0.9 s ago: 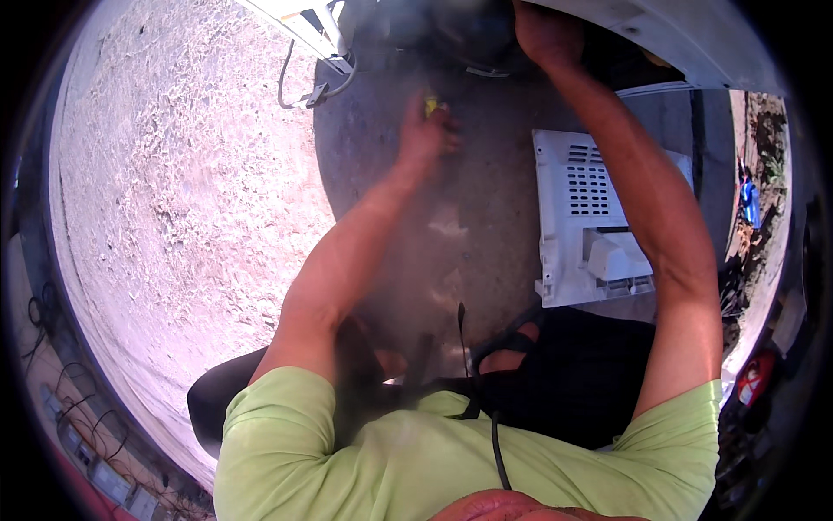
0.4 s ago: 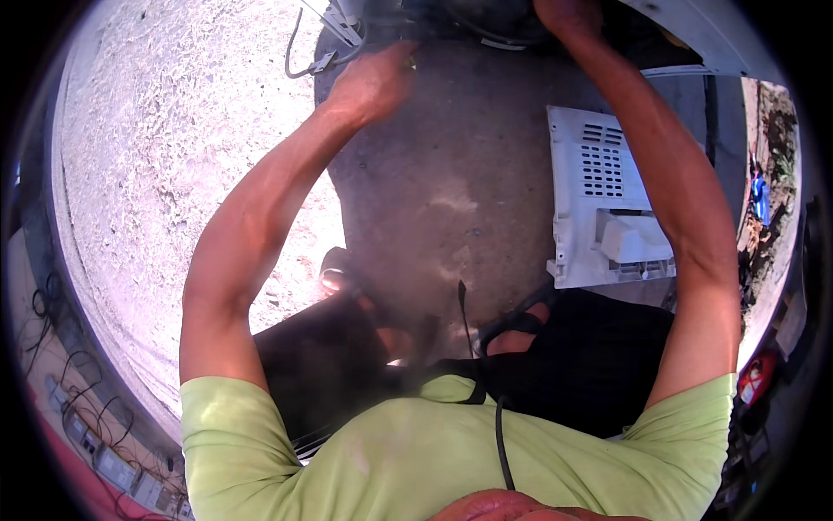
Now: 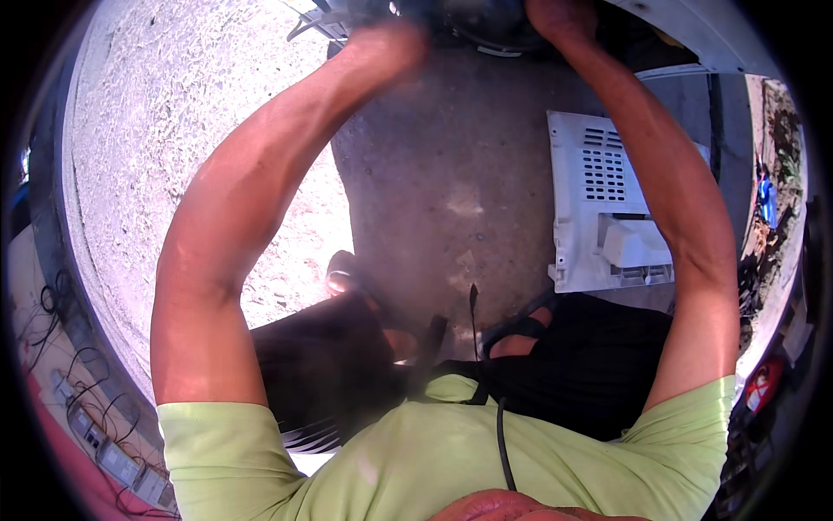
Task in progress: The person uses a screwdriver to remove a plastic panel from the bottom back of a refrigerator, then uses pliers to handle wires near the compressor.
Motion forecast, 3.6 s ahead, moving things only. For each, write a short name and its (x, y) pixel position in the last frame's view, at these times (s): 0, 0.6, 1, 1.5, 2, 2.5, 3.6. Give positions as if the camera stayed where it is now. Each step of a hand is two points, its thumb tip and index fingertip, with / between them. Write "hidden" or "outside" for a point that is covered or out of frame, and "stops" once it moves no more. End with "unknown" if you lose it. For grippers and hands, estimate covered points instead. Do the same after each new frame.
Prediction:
yellow-handled screwdriver: hidden hidden hidden hidden (389, 72) (378, 69) (411, 86)
left hand: (416, 65)/(418, 50) (369, 65)/(388, 50) (380, 58)/(398, 49) (382, 88)/(394, 69) (389, 83)/(397, 53) (371, 80)/(386, 55) (404, 99)/(402, 73)

